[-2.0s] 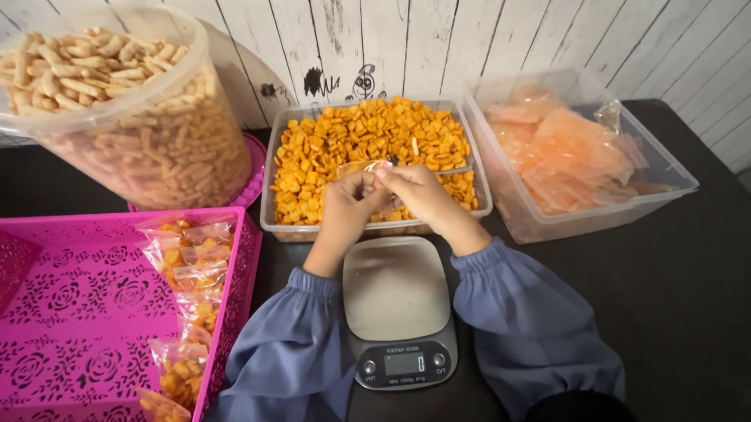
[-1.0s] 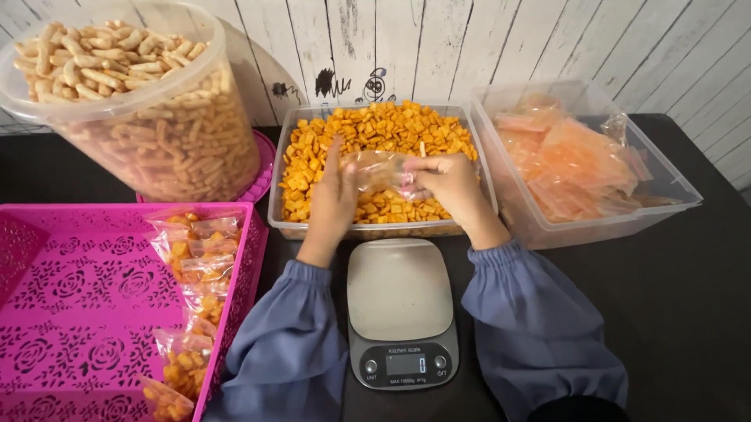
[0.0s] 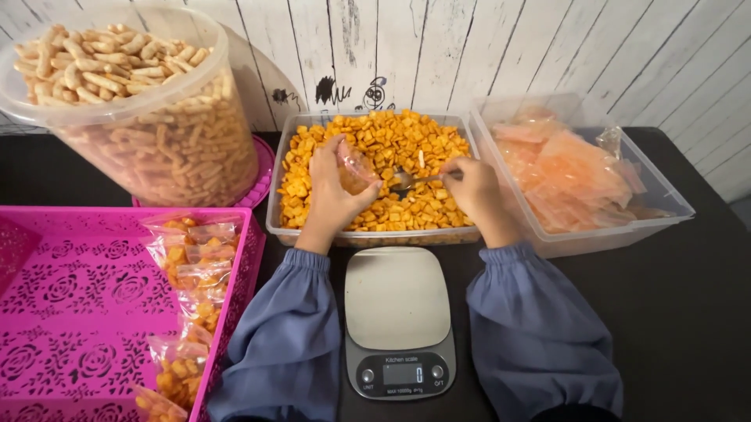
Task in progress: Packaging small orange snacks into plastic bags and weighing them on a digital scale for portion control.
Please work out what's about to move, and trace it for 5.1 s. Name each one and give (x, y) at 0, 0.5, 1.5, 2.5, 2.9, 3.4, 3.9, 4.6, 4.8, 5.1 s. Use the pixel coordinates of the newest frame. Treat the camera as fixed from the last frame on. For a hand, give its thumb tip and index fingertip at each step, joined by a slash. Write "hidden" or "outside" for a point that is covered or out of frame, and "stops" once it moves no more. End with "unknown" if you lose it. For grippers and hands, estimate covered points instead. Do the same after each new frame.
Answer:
small clear zip bag: (354, 170) (347, 166) (370, 177) (348, 157) (355, 165) (371, 173) (363, 167) (352, 162) (362, 168) (370, 169)
metal spoon: (425, 179) (421, 182) (411, 160) (426, 184) (434, 163) (427, 156) (441, 132) (429, 168) (446, 148) (432, 142)
left hand: (382, 190)/(344, 137) (375, 176)/(341, 140) (391, 188)/(368, 148) (368, 163)/(327, 127) (384, 178)/(346, 139) (392, 191)/(366, 146) (387, 179)/(354, 142) (375, 169)/(339, 135) (385, 176)/(352, 139) (389, 183)/(360, 143)
right hand: (442, 177)/(442, 167) (441, 170)/(433, 172) (438, 151)/(432, 144) (449, 164)/(439, 174) (482, 143)/(468, 152) (466, 138)/(456, 143) (491, 131)/(477, 130) (473, 150)/(463, 158) (495, 136)/(484, 142) (478, 134)/(469, 137)

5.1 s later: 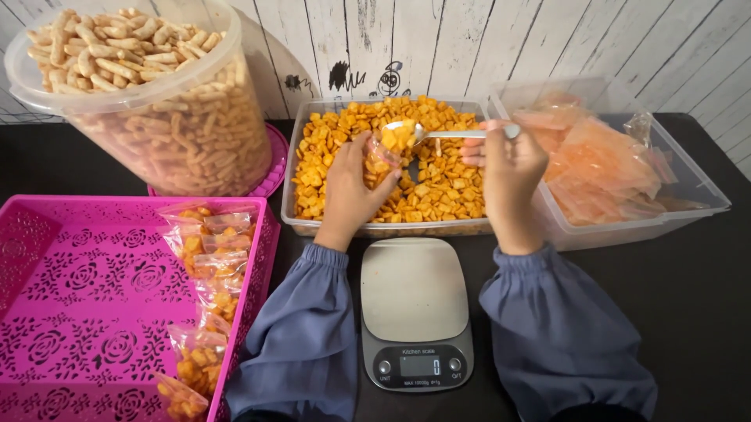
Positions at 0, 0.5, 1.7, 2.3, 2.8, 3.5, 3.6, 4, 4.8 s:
small clear zip bag: (380, 161) (378, 159) (408, 256) (417, 295) (421, 299) (416, 274) (416, 274) (416, 274) (415, 281)
metal spoon: (446, 134) (447, 134) hidden (431, 190) stops
left hand: (401, 175)/(370, 134) (397, 173)/(362, 127) (410, 235)/(401, 194) (418, 279)/(408, 262) (420, 289)/(409, 267) (301, 235)/(305, 230) (299, 237)/(303, 231) (299, 241)/(303, 235) (404, 279)/(399, 262)
right hand: (494, 125)/(485, 128) (497, 128)/(487, 130) (416, 237)/(413, 230) (430, 262)/(430, 254) (435, 263)/(433, 255) (504, 242)/(497, 238) (499, 245)/(493, 240) (494, 249)/(488, 245) (426, 262)/(424, 254)

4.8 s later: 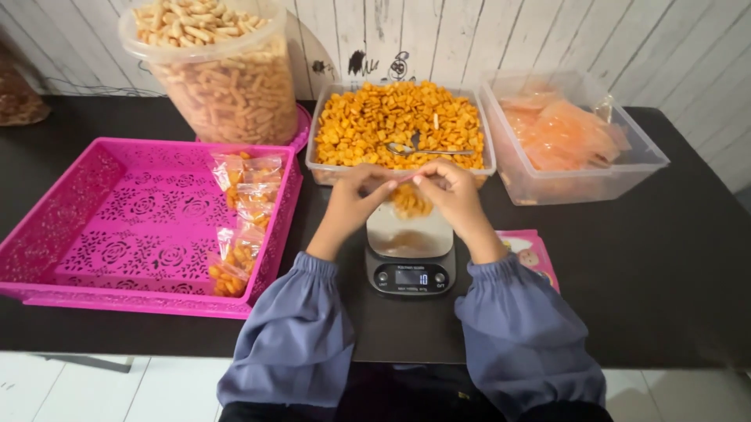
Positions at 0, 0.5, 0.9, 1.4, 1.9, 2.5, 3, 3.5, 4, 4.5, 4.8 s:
small clear zip bag: (408, 196) (418, 172) (419, 170) (284, 144) (207, 192) (223, 197) stops
left hand: (399, 186)/(396, 174) (405, 155)/(404, 151) (399, 150)/(397, 137) (257, 122)/(260, 119) (176, 177)/(181, 179) (218, 197)/(202, 187) (219, 189)/(230, 173) (363, 171)/(365, 145) (377, 151)/(370, 140) (380, 151)/(377, 143) (378, 150)/(376, 142)
right hand: (417, 179)/(415, 173) (435, 145)/(435, 144) (442, 140)/(440, 138) (471, 149)/(489, 134) (463, 166)/(478, 156) (462, 169)/(478, 159) (462, 173)/(475, 161) (463, 173)/(474, 163) (497, 144)/(502, 136) (573, 135)/(579, 120) (575, 130)/(590, 109)

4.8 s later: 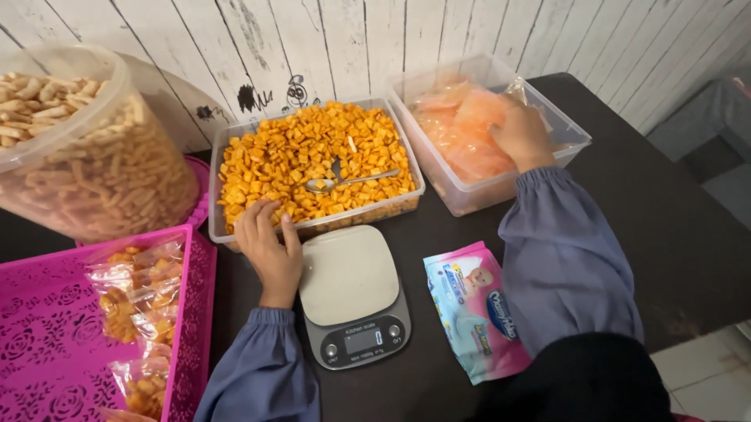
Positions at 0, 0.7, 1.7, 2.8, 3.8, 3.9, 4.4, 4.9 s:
small clear zip bag: hidden hidden (426, 127) (409, 149) (301, 162) (303, 153) (303, 161) (293, 163)
left hand: (283, 213)/(279, 205) (454, 156)/(456, 142) (415, 116)/(425, 109) (396, 133)/(403, 136) (311, 172)/(303, 166) (303, 170)/(300, 169) (302, 174)/(298, 174) (305, 176)/(254, 136)
right hand: (493, 126)/(503, 101) (515, 120)/(510, 112) (516, 121)/(547, 100) (526, 102)/(556, 98) (312, 171)/(315, 166) (311, 178)/(310, 174) (313, 176)/(321, 174) (324, 167)/(326, 158)

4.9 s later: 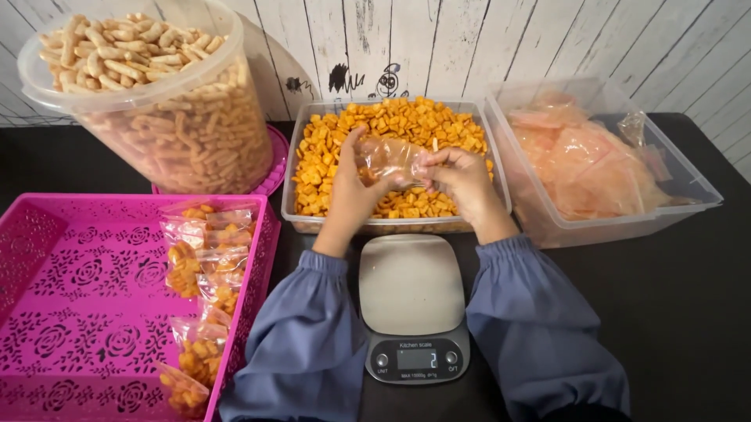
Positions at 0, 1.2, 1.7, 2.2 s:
small clear zip bag: (392, 162) (376, 168) (367, 164) (366, 170)
left hand: (404, 179)/(361, 126) (412, 190)/(370, 143) (394, 184)/(357, 138) (391, 187)/(360, 144)
right hand: (421, 172)/(425, 163) (458, 167)/(456, 162) (457, 161)/(456, 155) (446, 173)/(444, 176)

